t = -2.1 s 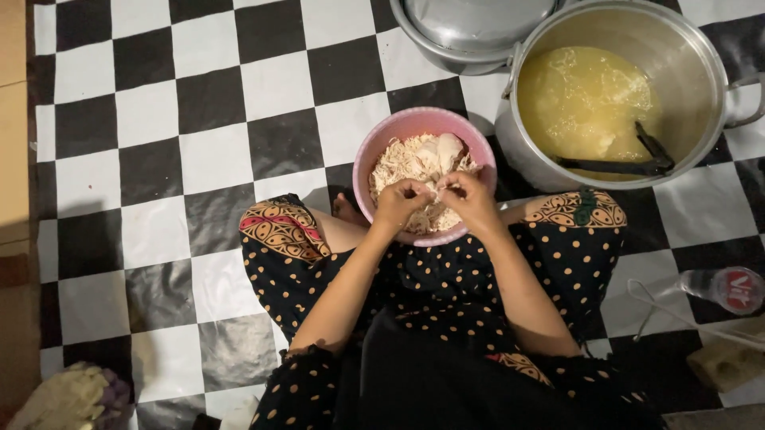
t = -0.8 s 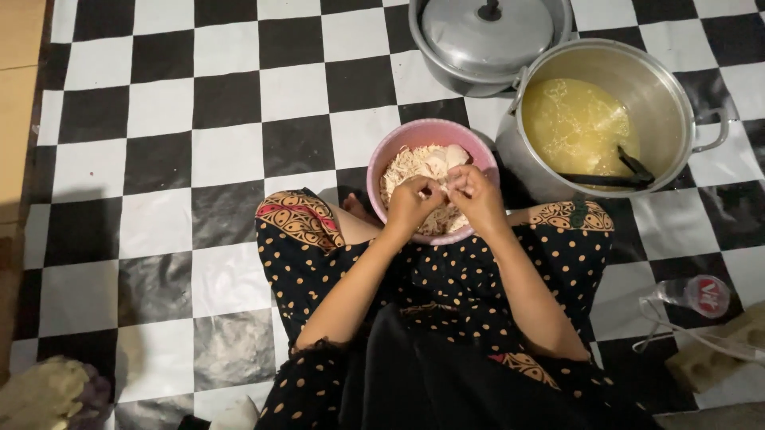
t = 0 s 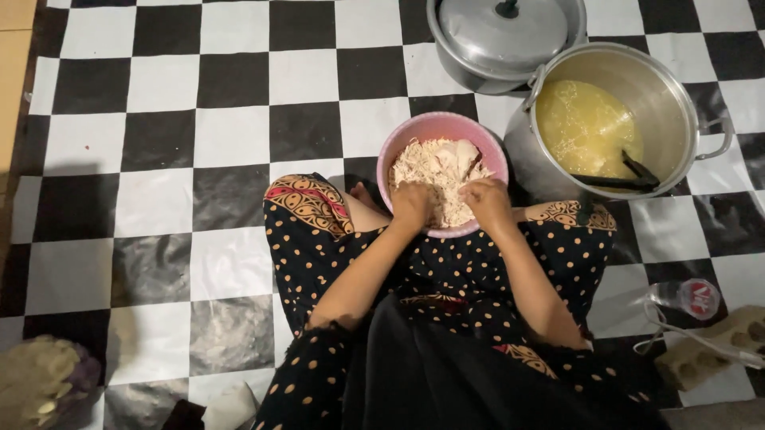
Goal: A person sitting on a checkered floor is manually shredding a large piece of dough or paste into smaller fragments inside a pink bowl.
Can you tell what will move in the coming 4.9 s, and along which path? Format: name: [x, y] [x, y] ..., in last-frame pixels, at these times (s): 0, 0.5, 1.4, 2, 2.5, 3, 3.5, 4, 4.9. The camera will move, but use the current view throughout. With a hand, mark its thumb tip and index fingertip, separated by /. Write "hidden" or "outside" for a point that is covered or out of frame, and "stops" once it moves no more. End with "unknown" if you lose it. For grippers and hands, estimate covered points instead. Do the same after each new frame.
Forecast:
small pale piece of dough or meat: [461, 191] [448, 190] [447, 184] [449, 188] [448, 186] [451, 189] [451, 179] [462, 181] [475, 196]
left hand: [423, 194]/[420, 197] [442, 199]/[443, 196] [442, 196]/[443, 185] [448, 196]/[447, 180] [448, 194]/[442, 170] [450, 198]/[445, 193] [433, 186]/[430, 178] [449, 194]/[451, 189] [435, 209]/[431, 204]
right hand: [466, 198]/[462, 192] [454, 198]/[454, 183] [463, 193]/[455, 185] [462, 189]/[454, 182] [451, 199]/[447, 185] [453, 193]/[453, 178] [471, 184]/[465, 174] [476, 186]/[473, 170] [481, 199]/[474, 195]

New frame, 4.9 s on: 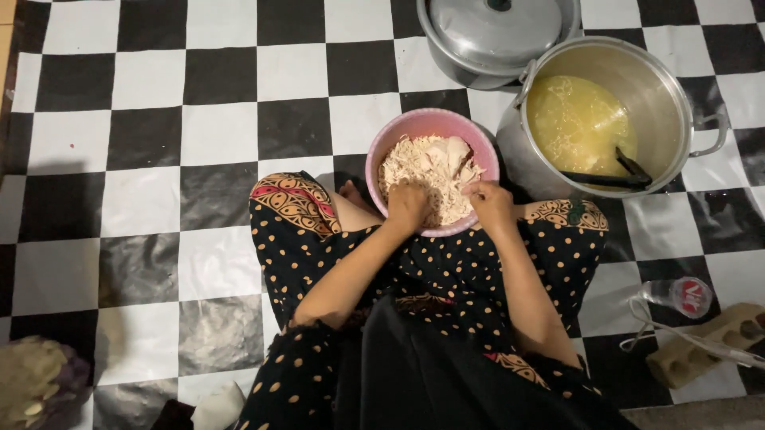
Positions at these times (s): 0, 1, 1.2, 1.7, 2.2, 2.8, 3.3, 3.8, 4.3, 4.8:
small pale piece of dough or meat: [465, 191] [439, 191] [476, 186] [442, 190] [437, 189] hidden hidden hidden [460, 160] [438, 171]
left hand: [425, 203]/[420, 198] [436, 200]/[435, 193] [420, 194]/[419, 187] [436, 200]/[435, 192] [428, 199]/[425, 191] [406, 161]/[407, 166] [411, 160]/[414, 158] [471, 167]/[474, 175] [459, 172]/[464, 160] [436, 186]/[434, 172]
right hand: [471, 194]/[464, 189] [441, 195]/[438, 187] [471, 189]/[468, 181] [450, 199]/[447, 185] [455, 187]/[452, 177] [423, 194]/[419, 179] [423, 198]/[423, 192] [431, 211]/[439, 209] [464, 187]/[457, 178] [436, 178]/[440, 162]

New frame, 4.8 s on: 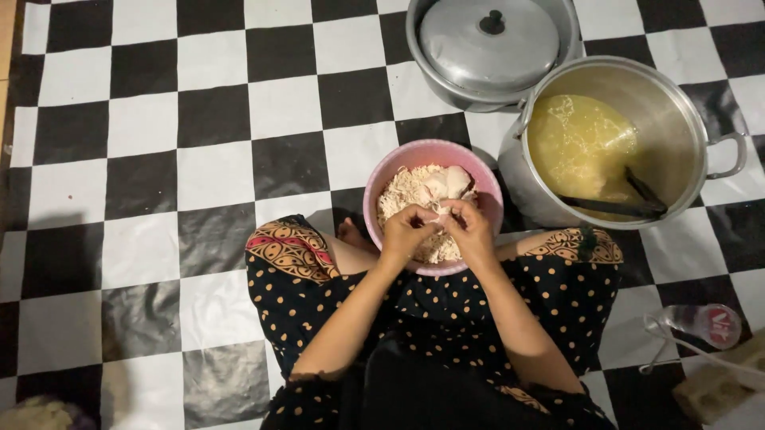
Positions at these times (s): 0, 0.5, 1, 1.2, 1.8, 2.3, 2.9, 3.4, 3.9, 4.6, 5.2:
small pale piece of dough or meat: [440, 213] [444, 206] [441, 211] [442, 208] [438, 212] [443, 211] [440, 210] [441, 211] [442, 212] [440, 214] [465, 201]
left hand: [438, 228]/[436, 214] [443, 217]/[440, 207] [442, 224]/[440, 217] [441, 221]/[439, 217] [440, 225]/[437, 220] [439, 226]/[436, 218] [439, 226]/[437, 221] [441, 226]/[440, 217] [436, 225]/[436, 211] [434, 223]/[432, 202] [422, 212]/[423, 200]
right hand: [438, 220]/[441, 203] [448, 215]/[450, 204] [446, 222]/[443, 203] [464, 213]/[456, 208] [446, 219]/[444, 216] [463, 208]/[457, 203] [448, 217]/[447, 206] [460, 211]/[449, 204] [455, 219]/[448, 211] [453, 222]/[445, 213] [458, 208]/[456, 197]

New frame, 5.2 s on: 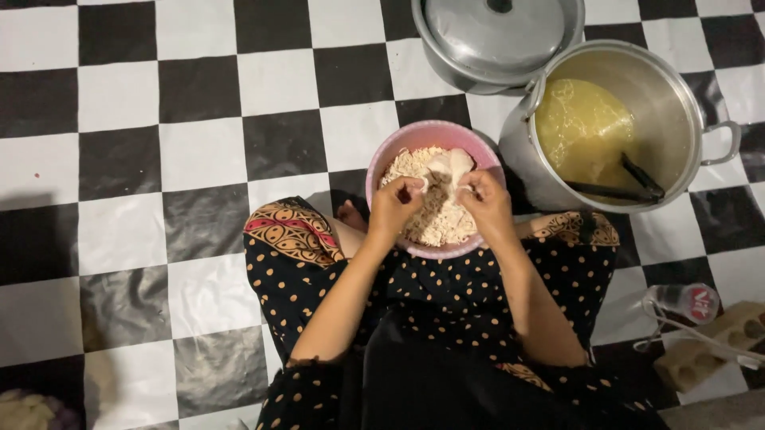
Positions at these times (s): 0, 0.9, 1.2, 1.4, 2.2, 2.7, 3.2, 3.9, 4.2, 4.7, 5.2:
small pale piece of dough or meat: [464, 189] [444, 212] [438, 208] [440, 207] [440, 205] [439, 204] [444, 202] [474, 190] [430, 198] [424, 200] [430, 211]
left hand: [421, 199]/[422, 187] [443, 218]/[441, 209] [436, 214]/[432, 206] [435, 215]/[434, 207] [431, 214]/[433, 204] [434, 211]/[434, 201] [438, 211]/[438, 204] [428, 204]/[426, 207] [432, 210]/[426, 206] [422, 211]/[416, 201] [427, 220]/[427, 205]
right hand: [457, 195]/[456, 184] [448, 213]/[450, 194] [445, 212]/[446, 200] [451, 208]/[446, 196] [453, 205]/[444, 197] [441, 210]/[441, 197] [449, 211]/[449, 188] [479, 198]/[473, 186] [464, 214]/[459, 204] [456, 207]/[446, 200] [436, 218]/[433, 206]

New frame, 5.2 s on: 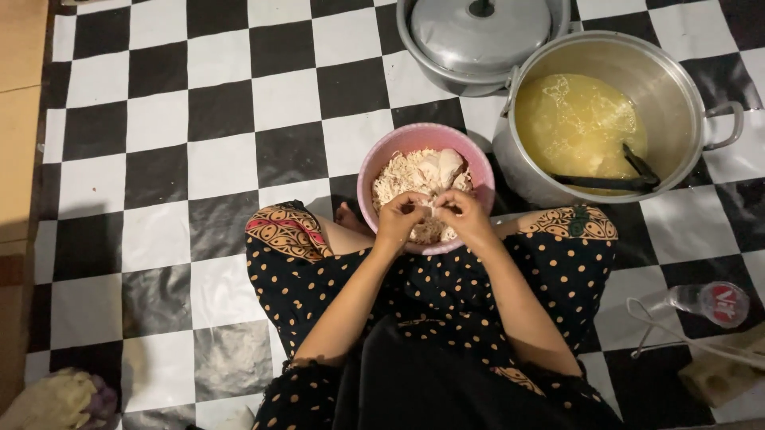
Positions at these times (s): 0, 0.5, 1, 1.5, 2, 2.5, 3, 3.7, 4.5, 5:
small pale piece of dough or meat: [432, 205] [432, 205] [431, 198] [433, 197] [469, 182] [450, 177] [433, 172] [433, 196] [435, 199] [435, 204]
left hand: [429, 215]/[428, 200] [430, 213]/[424, 202] [430, 211]/[424, 190] [428, 212]/[423, 187] [396, 199]/[390, 175] [424, 178]/[416, 180] [429, 182]/[426, 175] [431, 206]/[430, 182] [425, 212]/[413, 177] [427, 210]/[410, 172]
right hand: [438, 212]/[434, 201] [437, 207]/[436, 198] [437, 211]/[435, 200] [445, 205]/[441, 193] [464, 193]/[466, 176] [446, 213]/[437, 208] [455, 193]/[454, 172] [437, 202]/[438, 185] [449, 206]/[442, 196] [439, 209]/[439, 196]

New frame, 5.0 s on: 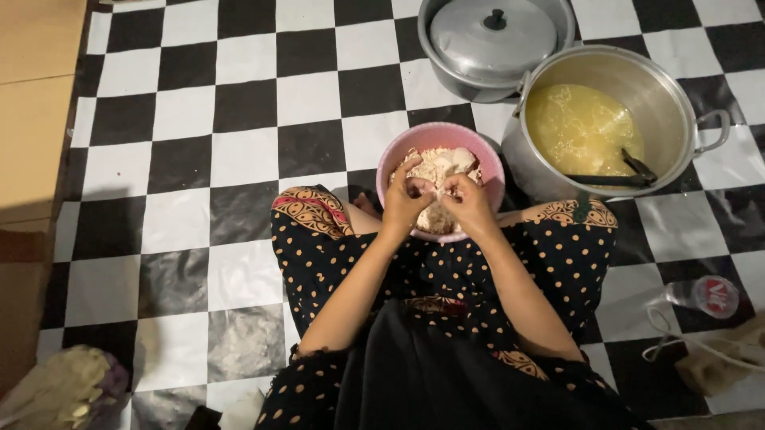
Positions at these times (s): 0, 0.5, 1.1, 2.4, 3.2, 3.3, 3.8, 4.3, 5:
small pale piece of dough or meat: [440, 192] [437, 192] [440, 195] [439, 162] [429, 168] [429, 165] [436, 147] hidden hidden
left hand: [433, 197]/[418, 161] [429, 196]/[417, 158] [437, 205]/[433, 199] [437, 173]/[432, 166] [422, 175]/[419, 174] [426, 175]/[424, 174] [411, 166]/[412, 154] [411, 167]/[414, 170] [418, 169]/[418, 164]
right hand: [443, 199]/[444, 185] [442, 204]/[437, 185] [446, 205]/[442, 184] [443, 177]/[440, 158] [437, 173]/[430, 163] [426, 175]/[423, 163] [434, 157]/[429, 153] [439, 164]/[433, 158] [455, 184]/[456, 176]

